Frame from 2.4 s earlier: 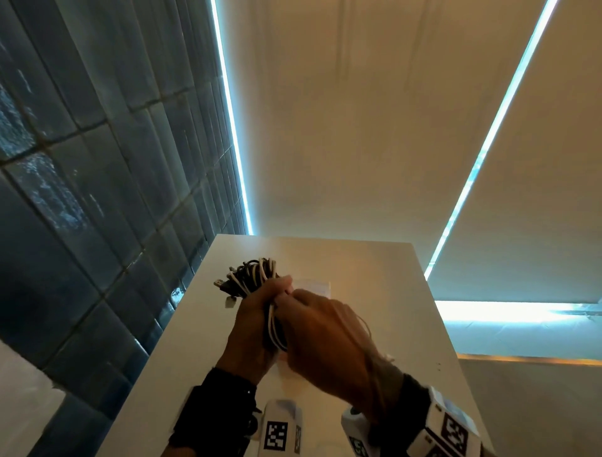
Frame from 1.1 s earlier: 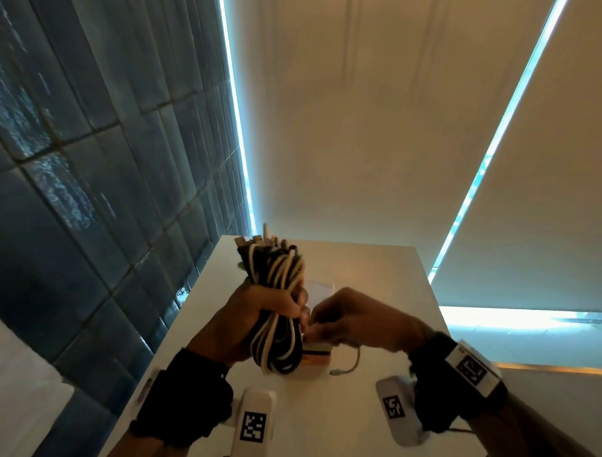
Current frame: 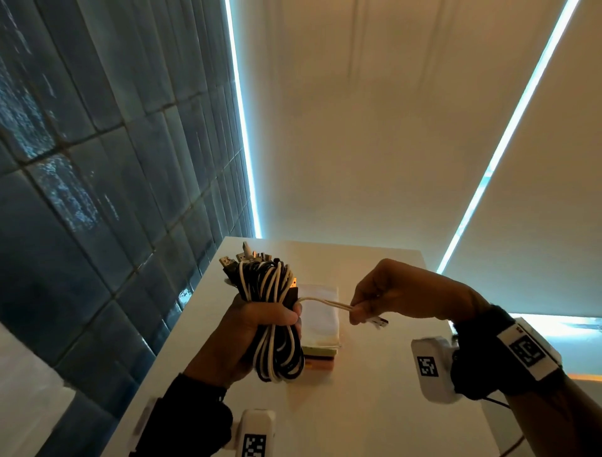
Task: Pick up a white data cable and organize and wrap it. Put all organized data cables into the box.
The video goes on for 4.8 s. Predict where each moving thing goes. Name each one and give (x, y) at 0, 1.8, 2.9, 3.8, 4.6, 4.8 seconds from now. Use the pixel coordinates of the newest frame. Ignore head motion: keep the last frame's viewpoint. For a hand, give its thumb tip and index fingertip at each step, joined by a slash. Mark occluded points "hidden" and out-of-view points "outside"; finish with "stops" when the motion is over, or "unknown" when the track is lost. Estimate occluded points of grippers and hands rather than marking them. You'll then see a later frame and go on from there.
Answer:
bundle of black and white data cables: (271, 316) (296, 340) (239, 367) (235, 383) (284, 436) (287, 443)
small orange-brown box drawer: (320, 364) hidden (308, 359) (306, 380) (300, 369) (300, 369)
left hand: (298, 323)/(302, 311) (327, 388)/(334, 367) (255, 387)/(259, 359) (246, 408)/(252, 379) (267, 421)/(298, 398) (258, 425)/(276, 409)
right hand: (350, 315)/(349, 319) (268, 344)/(290, 294) (304, 365)/(301, 363) (301, 410)/(300, 417) (265, 355)/(261, 399) (256, 418)/(252, 409)

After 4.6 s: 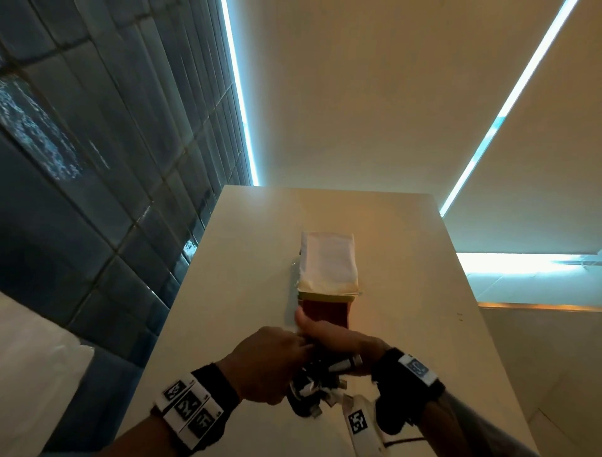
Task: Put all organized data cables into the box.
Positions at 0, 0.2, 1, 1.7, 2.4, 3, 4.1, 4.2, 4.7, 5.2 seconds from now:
bundle of black and white data cables: (316, 382) (317, 387) (327, 340) (317, 326) (322, 327) (326, 324) stops
left hand: (295, 368)/(325, 346) (286, 372)/(302, 356) (302, 345)/(285, 326) (306, 334)/(306, 337) (310, 340)/(308, 323) (311, 343)/(308, 333) (323, 343)/(314, 334) (323, 341)/(314, 335) (319, 348)/(309, 340) (324, 345)/(312, 335)
right hand: (292, 307)/(289, 349) (286, 367)/(279, 358) (315, 335)/(311, 341) (309, 317)/(313, 315) (344, 334)/(344, 340) (343, 342)/(348, 348) (343, 342)/(345, 346) (356, 336)/(352, 344) (327, 342)/(336, 341) (347, 338)/(349, 341)

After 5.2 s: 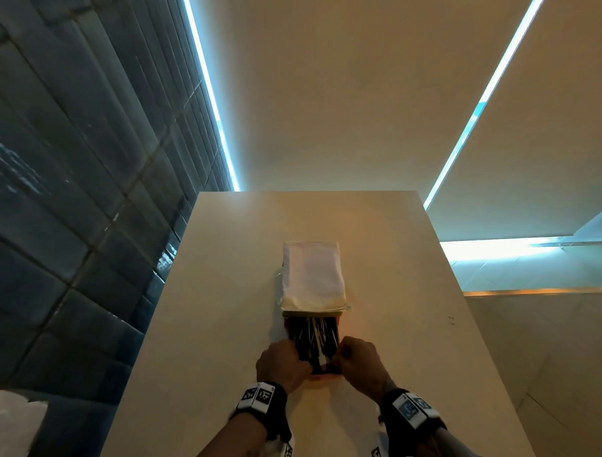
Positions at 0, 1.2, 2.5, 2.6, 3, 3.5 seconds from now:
small orange-brown box drawer: (314, 350) (313, 345) (312, 336) (313, 334) (313, 329) (312, 322)
left hand: (311, 366)/(299, 354) (324, 367)/(304, 366) (291, 330)/(294, 329) (297, 329)/(294, 326) (303, 327)/(287, 320) (294, 316)/(283, 303)
right hand: (336, 356)/(338, 360) (326, 362)/(336, 364) (325, 325)/(332, 328) (327, 326)/(330, 326) (329, 329)/(341, 316) (331, 321)/(336, 308)

